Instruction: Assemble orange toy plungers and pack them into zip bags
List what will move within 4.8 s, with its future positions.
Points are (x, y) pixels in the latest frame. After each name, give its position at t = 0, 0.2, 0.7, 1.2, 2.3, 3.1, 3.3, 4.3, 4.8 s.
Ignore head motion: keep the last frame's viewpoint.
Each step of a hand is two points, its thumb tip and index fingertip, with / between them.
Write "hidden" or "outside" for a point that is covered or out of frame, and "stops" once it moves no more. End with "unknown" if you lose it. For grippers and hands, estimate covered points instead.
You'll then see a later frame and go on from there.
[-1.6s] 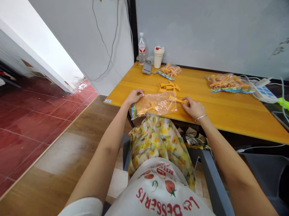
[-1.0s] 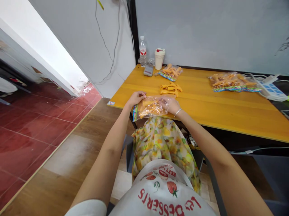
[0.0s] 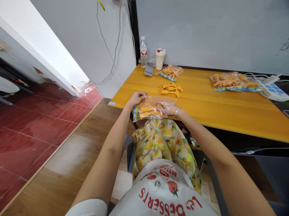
orange T-handled toy plunger: (170, 92) (170, 92) (171, 92) (174, 94) (171, 93) (194, 98) (187, 105) (162, 103) (154, 101)
left hand: (147, 97)/(145, 98) (148, 96)/(145, 97) (148, 95)/(145, 96) (148, 95)/(145, 96) (169, 87)/(165, 90) (147, 88)/(145, 85) (143, 93)/(142, 91) (146, 97)/(145, 98) (144, 96)/(144, 97)
right hand: (155, 108)/(155, 105) (157, 104)/(156, 103) (175, 96)/(176, 92) (178, 98)/(179, 96) (179, 95)/(174, 90) (196, 94)/(193, 103) (188, 101)/(190, 109) (165, 102)/(167, 105) (158, 100)/(162, 100)

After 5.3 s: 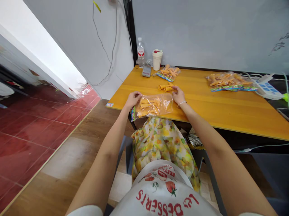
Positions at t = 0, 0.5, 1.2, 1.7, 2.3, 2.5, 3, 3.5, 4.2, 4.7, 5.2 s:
orange T-handled toy plunger: (170, 89) (177, 88) (166, 102) (156, 107) (152, 110) (151, 112) (148, 113) hidden hidden hidden hidden
orange T-handled toy plunger: (167, 86) (167, 86) (167, 86) (167, 86) (167, 86) (167, 86) (167, 86) (166, 86) (178, 93) (181, 103) (157, 102)
right hand: (171, 92)/(171, 87) (178, 92)/(179, 85) (171, 100)/(176, 101) (163, 104)/(168, 108) (160, 111)/(162, 111) (161, 113)/(162, 114) (157, 115)/(159, 115) (164, 92)/(162, 85) (176, 97)/(176, 96) (189, 98)/(188, 100) (167, 98)/(165, 99)

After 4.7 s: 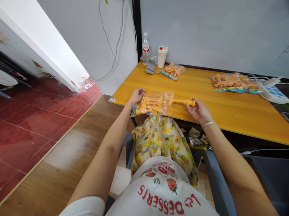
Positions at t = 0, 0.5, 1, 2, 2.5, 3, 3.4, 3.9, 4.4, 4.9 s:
clear zip bag with colorful header: (153, 104) (152, 104) (152, 105) (152, 104) (152, 102) (178, 91) (171, 94) (171, 93) (172, 95) (174, 95)
orange T-handled toy plunger: (184, 102) (160, 99) (156, 100) (156, 100) (155, 96) hidden hidden hidden hidden hidden
left hand: (143, 95)/(145, 92) (143, 94)/(145, 92) (142, 95)/(145, 92) (143, 95)/(144, 92) (142, 95)/(144, 92) (142, 90)/(142, 89) (142, 90)/(142, 90) (166, 100)/(163, 88) (158, 99)/(164, 98) (166, 112)/(167, 108)
right hand: (193, 97)/(192, 100) (170, 96)/(168, 97) (164, 96)/(165, 97) (162, 101)/(165, 104) (161, 98)/(164, 100) (182, 67)/(180, 71) (165, 94)/(164, 92) (186, 105)/(176, 102) (178, 109)/(176, 110) (181, 105)/(180, 107)

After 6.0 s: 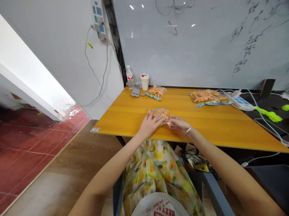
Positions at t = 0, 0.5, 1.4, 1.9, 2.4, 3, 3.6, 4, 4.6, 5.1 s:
clear zip bag with colorful header: (159, 116) (164, 111) (188, 97) (186, 93) stops
clear zip bag with colorful header: (156, 92) (156, 92) (156, 92) (156, 92) (156, 98) (159, 109) (163, 109) (164, 109) (166, 110) (166, 109)
orange T-handled toy plunger: hidden hidden hidden hidden hidden (160, 110) (161, 110) (162, 110) (167, 112) (165, 110)
left hand: (158, 123)/(165, 117) (157, 112)/(161, 110) (162, 103)/(162, 106) (160, 100)/(160, 105) (149, 98)/(147, 98) (153, 100)/(149, 99) (153, 101)/(149, 99) (154, 99)/(150, 99) (160, 103)/(158, 102) (157, 98)/(153, 101)
right hand: (165, 120)/(170, 119) (167, 113)/(164, 112) (191, 90)/(192, 92) (172, 91)/(171, 88) (153, 107)/(153, 108) (167, 105)/(165, 108) (172, 106)/(171, 107) (170, 104)/(168, 104) (171, 101)/(169, 102) (171, 102)/(168, 102)

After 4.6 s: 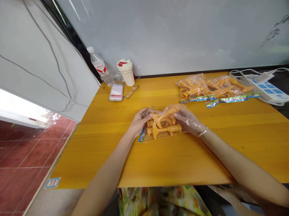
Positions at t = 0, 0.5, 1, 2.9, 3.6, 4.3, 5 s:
clear zip bag with colorful header: (163, 123) (164, 122) (165, 122) (157, 88) stops
orange T-handled toy plunger: (166, 130) (163, 130) (161, 131) (176, 157) stops
orange T-handled toy plunger: hidden hidden hidden (168, 116) (162, 131) stops
orange T-handle with metal screw: hidden hidden hidden hidden (168, 113) (174, 116) (186, 120)
orange plunger sleeve: hidden hidden hidden hidden (157, 112) (159, 118) hidden
left hand: (154, 115)/(150, 110) (147, 109)/(142, 111) (144, 109)/(140, 110) (146, 98)/(141, 92) (156, 115)/(158, 115) (162, 121)/(163, 111) (152, 110)/(154, 115)
right hand: (173, 114)/(168, 111) (172, 118)/(167, 112) (168, 122)/(168, 108) (170, 118)/(170, 106) (171, 115)/(170, 114) (177, 112)/(173, 112) (174, 123)/(175, 122)

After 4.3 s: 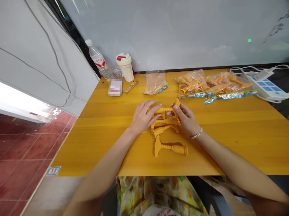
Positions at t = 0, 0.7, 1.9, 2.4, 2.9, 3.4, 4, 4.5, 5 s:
orange T-handle with metal screw: (170, 110) (182, 113) (179, 107) stops
orange plunger sleeve: (156, 111) hidden (138, 107) (137, 107) (135, 107) stops
orange T-handle with metal screw: hidden (163, 109) (157, 112) (158, 112) (168, 116) (165, 114) (167, 108) (173, 105) (184, 100)
orange plunger sleeve: hidden (147, 111) (146, 112) (147, 112) (156, 113) (152, 113) (149, 109) (136, 102) (133, 103)
left hand: (159, 115)/(160, 105) (149, 103)/(152, 109) (137, 109)/(141, 101) (148, 114)/(150, 110) (156, 114)/(158, 109) (153, 106)/(150, 114) (154, 107)/(152, 109) (137, 96)/(136, 101) (133, 103)/(133, 100)
right hand: (174, 106)/(170, 107) (170, 116)/(171, 116) (180, 103)/(183, 96) (177, 106)/(177, 101) (171, 111)/(166, 109) (170, 119)/(167, 123) (179, 105)/(170, 101) (174, 108)/(175, 96) (186, 99)/(188, 91)

